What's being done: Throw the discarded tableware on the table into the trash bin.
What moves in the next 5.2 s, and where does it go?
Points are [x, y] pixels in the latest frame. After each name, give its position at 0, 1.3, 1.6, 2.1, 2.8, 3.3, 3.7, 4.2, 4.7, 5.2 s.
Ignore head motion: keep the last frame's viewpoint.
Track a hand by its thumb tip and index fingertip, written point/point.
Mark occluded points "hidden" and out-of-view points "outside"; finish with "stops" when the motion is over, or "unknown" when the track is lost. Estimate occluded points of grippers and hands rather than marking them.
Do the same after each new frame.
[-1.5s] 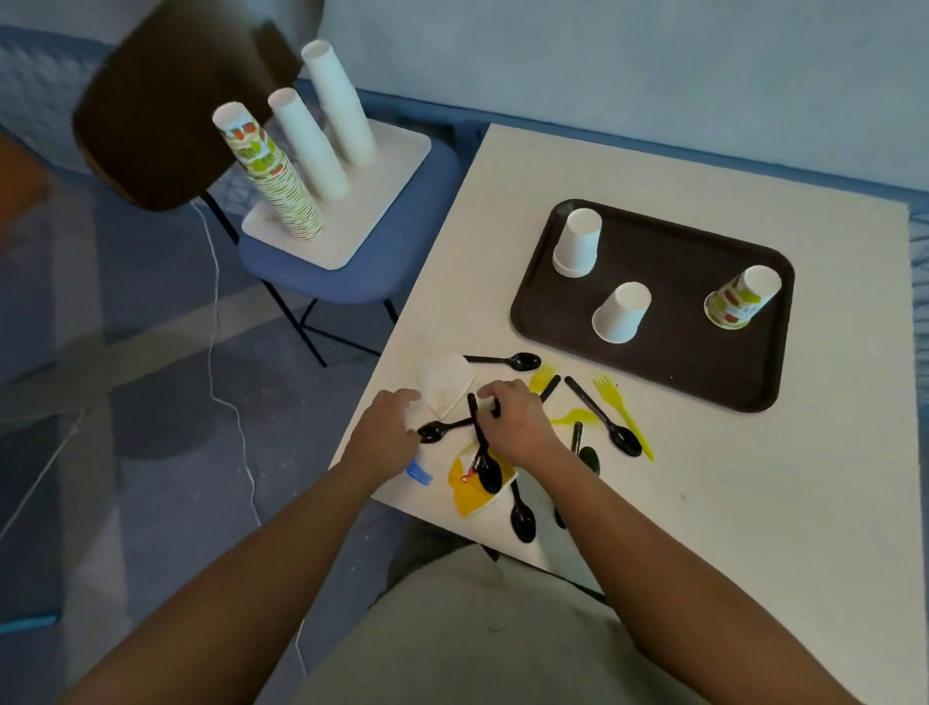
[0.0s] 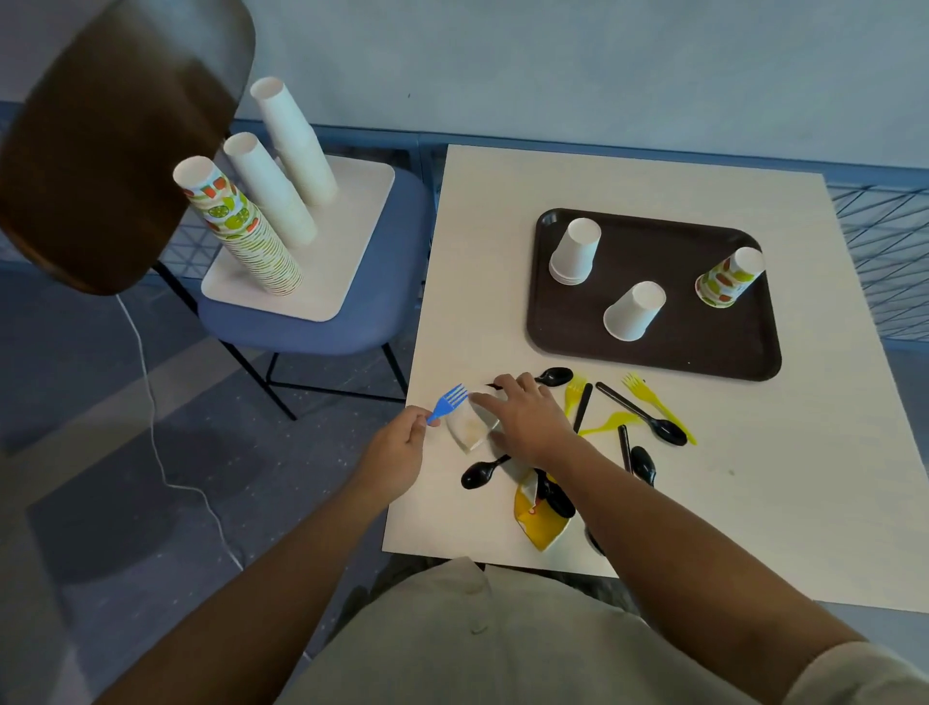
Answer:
blue plastic fork: [444, 406] [472, 364] [467, 370] [461, 370] [470, 389] [479, 398] [525, 397] [644, 449] [775, 582] [833, 649]
flattened white paper cup: [470, 423] [463, 406] [458, 412] [454, 412] [463, 427] [471, 433] [507, 428] [586, 461] [662, 552] [697, 597]
black plastic spoon: [540, 379] [540, 379] [506, 385] [530, 372] [518, 407] [543, 387] [628, 381] [776, 455] [862, 569] [898, 641]
black plastic spoon: [552, 491] [552, 491] [552, 491] [552, 491] [540, 478] [557, 476] [588, 438] [714, 452] [850, 582] [901, 634]
left hand: [417, 417]/[436, 425] [445, 390]/[436, 414] [440, 396]/[436, 415] [436, 399]/[437, 417] [444, 415]/[436, 439] [453, 424]/[451, 447] [496, 421]/[501, 427] [605, 469]/[611, 476] [721, 596]/[726, 602] [777, 661]/[758, 649]
right hand: [497, 430]/[476, 393] [534, 386]/[519, 369] [537, 385]/[521, 379] [525, 363]/[523, 374] [512, 441]/[529, 436] [550, 412]/[563, 426] [631, 419]/[648, 405] [733, 510]/[760, 506] [886, 620]/[853, 623] [918, 694]/[889, 693]

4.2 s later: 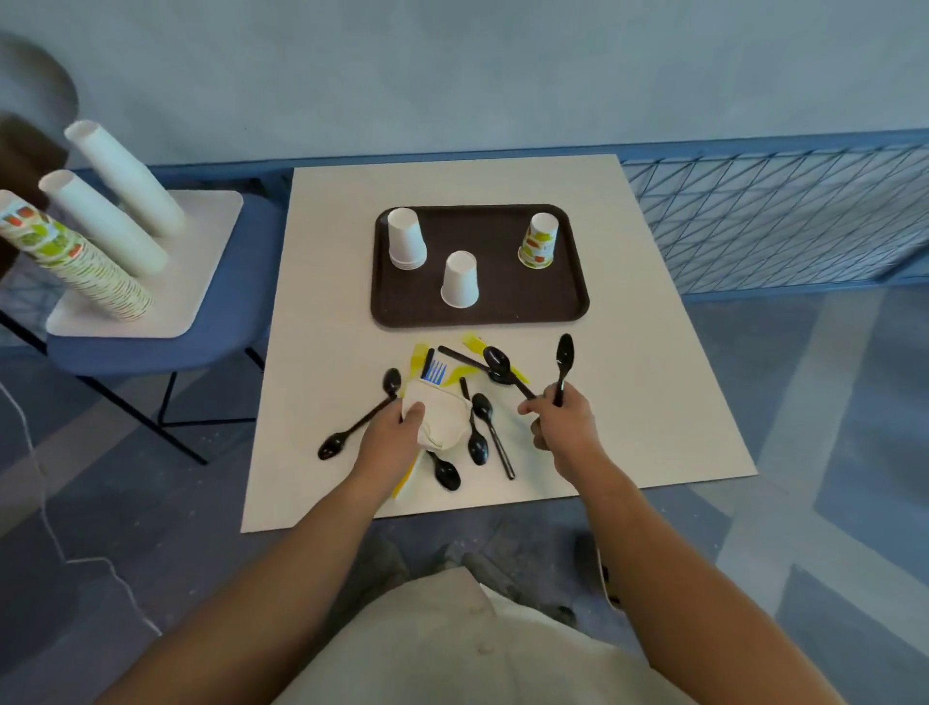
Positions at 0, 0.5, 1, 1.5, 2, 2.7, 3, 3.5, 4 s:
blue plastic fork: [434, 374] [532, 450] [586, 493] [711, 528] [688, 545] hidden hidden hidden hidden
flattened white paper cup: [437, 416] [505, 478] [545, 511] [637, 545] [643, 581] [627, 570] stops
black plastic spoon: [563, 366] [649, 448] [693, 505] [816, 572] [769, 567] hidden hidden hidden hidden
black plastic spoon: [508, 372] [616, 449] [669, 485] [782, 560] [749, 563] hidden hidden hidden hidden
left hand: [417, 402]/[427, 410] [518, 485]/[528, 491] [567, 527]/[563, 527] [699, 568]/[694, 567] [693, 578]/[678, 578] [661, 552]/[642, 552] [694, 554]/[661, 541] [738, 576]/[692, 547] [561, 550]/[538, 522]
right hand: [532, 417]/[547, 407] [649, 474]/[629, 484] [690, 531]/[673, 538] [826, 603]/[813, 606] [775, 589]/[782, 599] [695, 576]/[684, 566] [727, 565]/[713, 554] [774, 547]/[744, 527] [612, 510]/[587, 497]

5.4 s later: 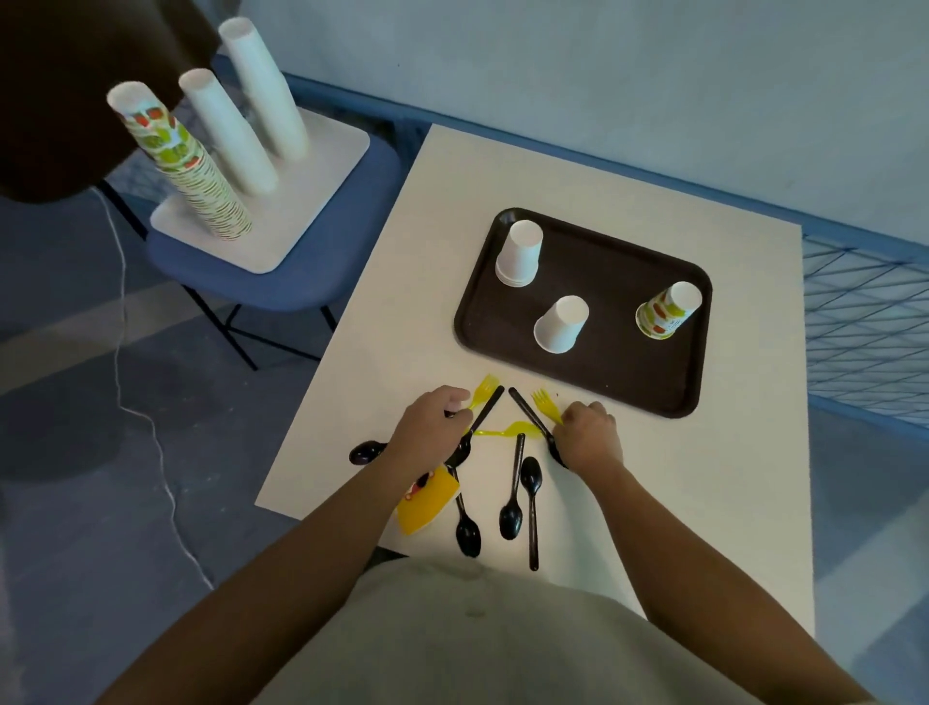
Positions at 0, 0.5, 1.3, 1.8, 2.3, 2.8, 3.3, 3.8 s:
yellow plastic fork: [550, 408] [518, 396] [490, 372] [474, 362] [473, 372] [426, 378] [421, 379] [419, 372]
black plastic spoon: [536, 422] [536, 422] [529, 412] [539, 407] [471, 406] [442, 390] [435, 390] [425, 380]
black plastic spoon: [475, 426] [475, 426] [475, 426] [475, 426] [475, 426] [475, 426] [476, 439] [481, 395]
left hand: [465, 410]/[469, 394] [491, 408]/[492, 396] [477, 406]/[478, 398] [457, 384]/[466, 389] [450, 393]/[456, 409] [410, 399]/[409, 421] [411, 388]/[408, 422] [408, 386]/[409, 416]
right hand: [563, 430]/[567, 428] [508, 403]/[521, 409] [538, 425]/[550, 414] [558, 424]/[560, 419] [486, 409]/[484, 398] [495, 402]/[487, 393] [500, 419]/[485, 413] [509, 400]/[508, 399]

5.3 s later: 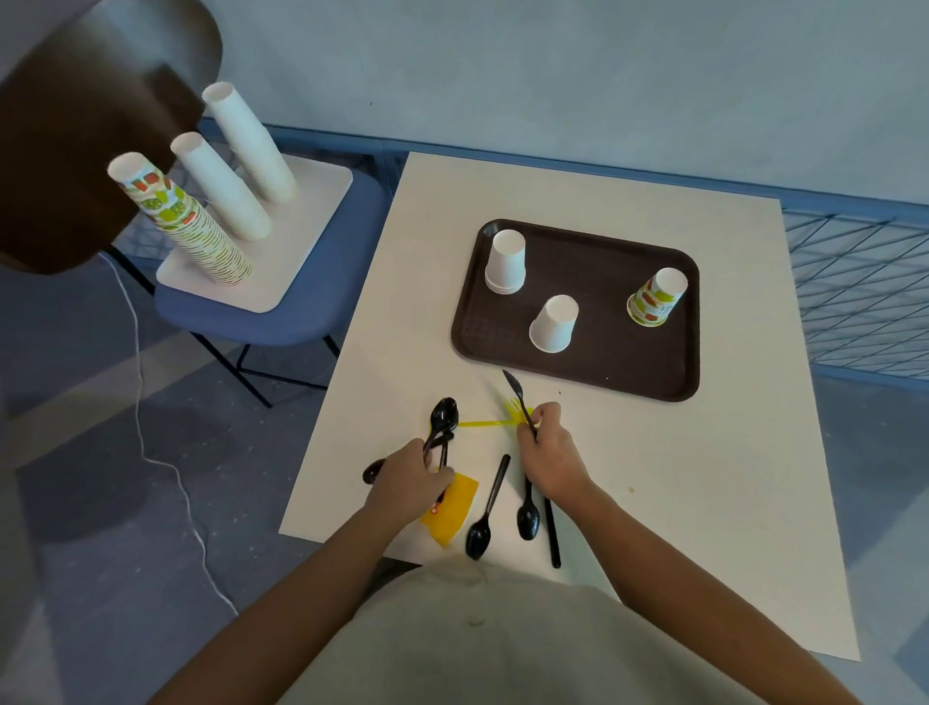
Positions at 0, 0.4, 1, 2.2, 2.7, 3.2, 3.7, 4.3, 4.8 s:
flattened yellow paper cup: [451, 507] [453, 492] [438, 487] [587, 652] outside outside [669, 680] [641, 668] [641, 668]
yellow plastic fork: hidden [439, 436] [409, 422] hidden outside outside hidden hidden hidden
black plastic spoon: [441, 423] [445, 447] [418, 433] [601, 677] outside outside outside hidden hidden
black plastic spoon: [521, 401] [530, 428] [528, 437] outside outside outside outside hidden hidden
yellow plastic fork: [518, 416] [524, 433] [518, 447] outside outside outside outside hidden hidden
left hand: [451, 469]/[429, 471] [466, 522]/[426, 479] [465, 503]/[417, 481] outside outside outside outside outside/[732, 697] outside
right hand: [527, 428]/[534, 426] [535, 449]/[544, 459] [528, 454]/[532, 472] outside outside outside outside outside outside

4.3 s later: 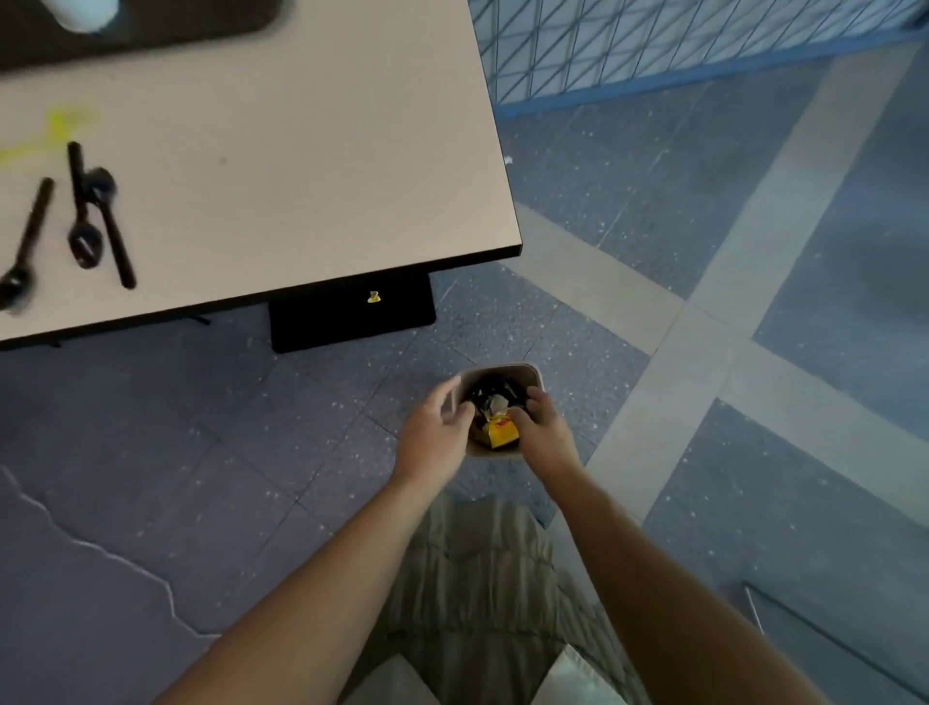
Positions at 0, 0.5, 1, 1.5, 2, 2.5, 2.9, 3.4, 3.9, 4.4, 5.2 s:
black plastic spoon: [110, 224] [110, 224] [110, 224] [110, 224] [110, 224] [101, 190] [6, 134] [51, 176] outside outside outside
black plastic spoon: [81, 211] [81, 211] [81, 211] [81, 211] [81, 211] [81, 211] [81, 211] [51, 221] outside outside outside
black plastic spoon: [28, 250] [28, 250] [28, 250] [28, 250] [28, 250] [28, 250] [17, 254] outside outside outside outside
left hand: [469, 399]/[460, 372] [348, 423]/[324, 357] outside outside outside outside outside/[24, 224] outside outside outside outside
right hand: [513, 403]/[526, 389] [467, 401]/[459, 370] [94, 363]/[113, 337] outside [59, 215]/[116, 208] [99, 196]/[118, 201] [25, 151]/[25, 145] [58, 177]/[62, 168] outside outside outside

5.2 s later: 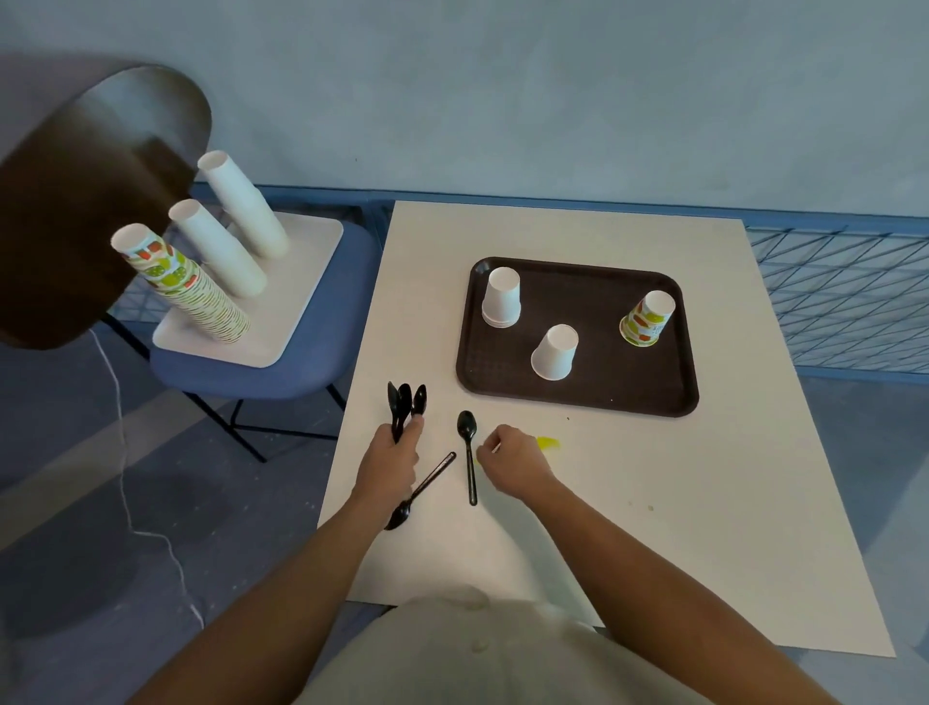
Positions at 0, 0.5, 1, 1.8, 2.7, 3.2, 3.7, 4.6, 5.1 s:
black plastic spoon: [418, 406] [398, 431] [380, 426] [376, 426] [429, 427] [478, 455] [587, 571] outside outside
black plastic spoon: [404, 408] [387, 427] [367, 424] [362, 423] [418, 422] [468, 454] [583, 578] outside outside
black plastic spoon: [393, 407] [377, 425] [355, 424] [349, 422] [405, 423] [463, 462] [584, 597] outside outside
black plastic spoon: [469, 454] [469, 436] [434, 450] [484, 420] [547, 448] [556, 471] [681, 588] outside outside
black plastic spoon: [420, 491] [420, 491] [420, 491] [481, 417] [539, 447] [549, 472] [664, 592] outside outside
yellow plastic spoon: [543, 442] [543, 442] [543, 442] [543, 442] [558, 435] [543, 497] [667, 636] outside hidden
left hand: [418, 415]/[416, 442] [405, 448]/[389, 467] [386, 448]/[371, 465] [380, 445]/[368, 462] [430, 450]/[417, 463] [486, 482]/[478, 499] [607, 616]/[595, 633] outside outside
right hand: [483, 446]/[487, 453] [487, 462]/[487, 458] [469, 469]/[457, 453] [500, 456]/[495, 441] [536, 473]/[533, 482] [545, 496]/[536, 510] [665, 628]/[638, 657] outside outside

